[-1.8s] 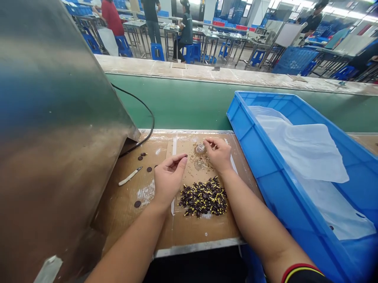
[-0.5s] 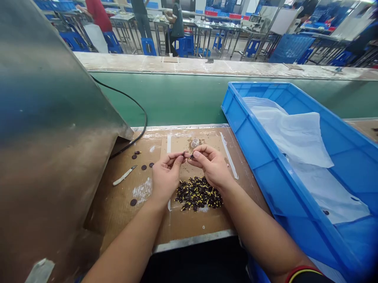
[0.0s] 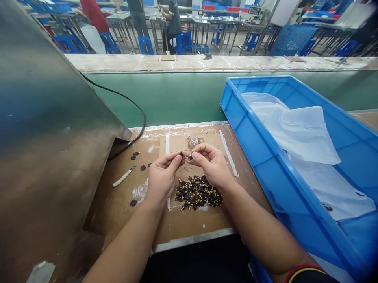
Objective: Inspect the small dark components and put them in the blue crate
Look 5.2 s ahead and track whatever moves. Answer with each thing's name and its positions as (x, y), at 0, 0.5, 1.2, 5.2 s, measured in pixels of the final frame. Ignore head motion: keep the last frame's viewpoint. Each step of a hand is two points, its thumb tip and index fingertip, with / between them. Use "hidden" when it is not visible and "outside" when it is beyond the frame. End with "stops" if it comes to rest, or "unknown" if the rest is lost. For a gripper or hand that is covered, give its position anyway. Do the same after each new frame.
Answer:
small black and yellow component: (190, 157) (187, 155) (182, 156) hidden
right hand: (192, 153)/(193, 154) (189, 156)/(189, 155) (185, 160)/(183, 155) (278, 270)/(284, 282)

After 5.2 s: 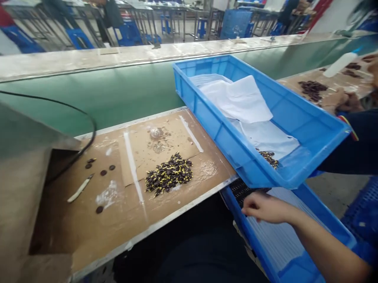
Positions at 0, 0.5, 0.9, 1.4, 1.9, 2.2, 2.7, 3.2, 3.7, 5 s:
dark round disc: hidden hidden hidden (134, 145) (135, 148) (134, 149) (132, 149) (133, 149) (126, 150) (134, 150)
small black and yellow component: hidden hidden hidden (156, 123) (151, 125) (155, 125) (144, 146) (142, 145) (133, 147) (132, 148)
right hand: (245, 211)/(250, 217) (157, 193)/(157, 196) (144, 167)/(138, 168) (156, 124)/(155, 121) (153, 125)/(150, 124) (155, 125)/(153, 123) (143, 141)/(146, 140) (141, 143)/(146, 142) (136, 150)/(136, 145) (139, 153)/(130, 149)

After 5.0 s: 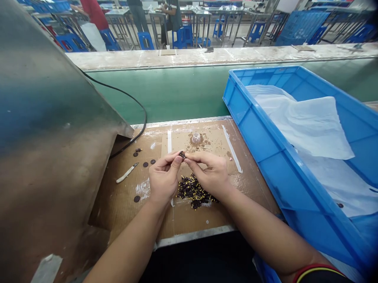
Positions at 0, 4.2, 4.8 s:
right hand: (188, 162)/(182, 157) (218, 220)/(215, 225) (180, 178)/(181, 177)

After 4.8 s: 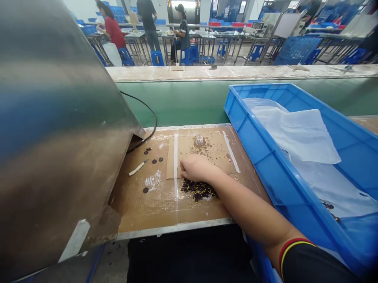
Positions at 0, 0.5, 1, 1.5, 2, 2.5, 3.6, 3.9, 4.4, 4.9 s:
dark round disc: hidden (198, 157) (182, 146) (183, 146) (183, 146) (189, 147) (190, 148) (187, 146) stops
small black and yellow component: hidden hidden (200, 134) (200, 134) (207, 135) (197, 147) (196, 148) (197, 146) (196, 145) (194, 145)
right hand: (184, 173)/(185, 173) (206, 131)/(208, 130) (201, 134)/(202, 134) (202, 134)/(200, 135) (207, 134)/(208, 135) (198, 144)/(200, 145) (197, 146)/(199, 147) (198, 144)/(198, 142) (196, 146)/(196, 144) (194, 149)/(194, 144)

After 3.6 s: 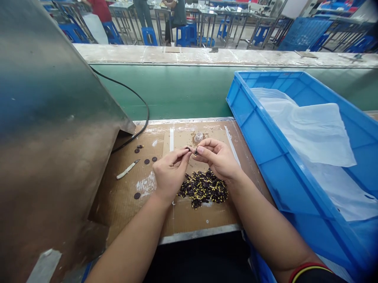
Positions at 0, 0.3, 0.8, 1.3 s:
left hand: (191, 156)/(190, 151) (188, 151)/(185, 149) (190, 153)/(185, 147) (185, 151)/(182, 147)

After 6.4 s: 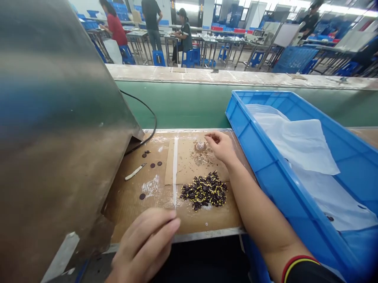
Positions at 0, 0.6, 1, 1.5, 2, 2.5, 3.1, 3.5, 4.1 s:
small black and yellow component: (206, 136) (203, 139) (202, 139) (204, 139) (196, 158) (199, 156) (202, 156) (201, 156) (197, 156)
right hand: (205, 139)/(203, 138) (206, 138)/(204, 135) (204, 139)/(201, 138) (206, 139)/(204, 138) (198, 156)/(197, 155) (201, 154)/(200, 154) (204, 153)/(203, 153) (204, 153)/(203, 153) (200, 156)/(198, 153)

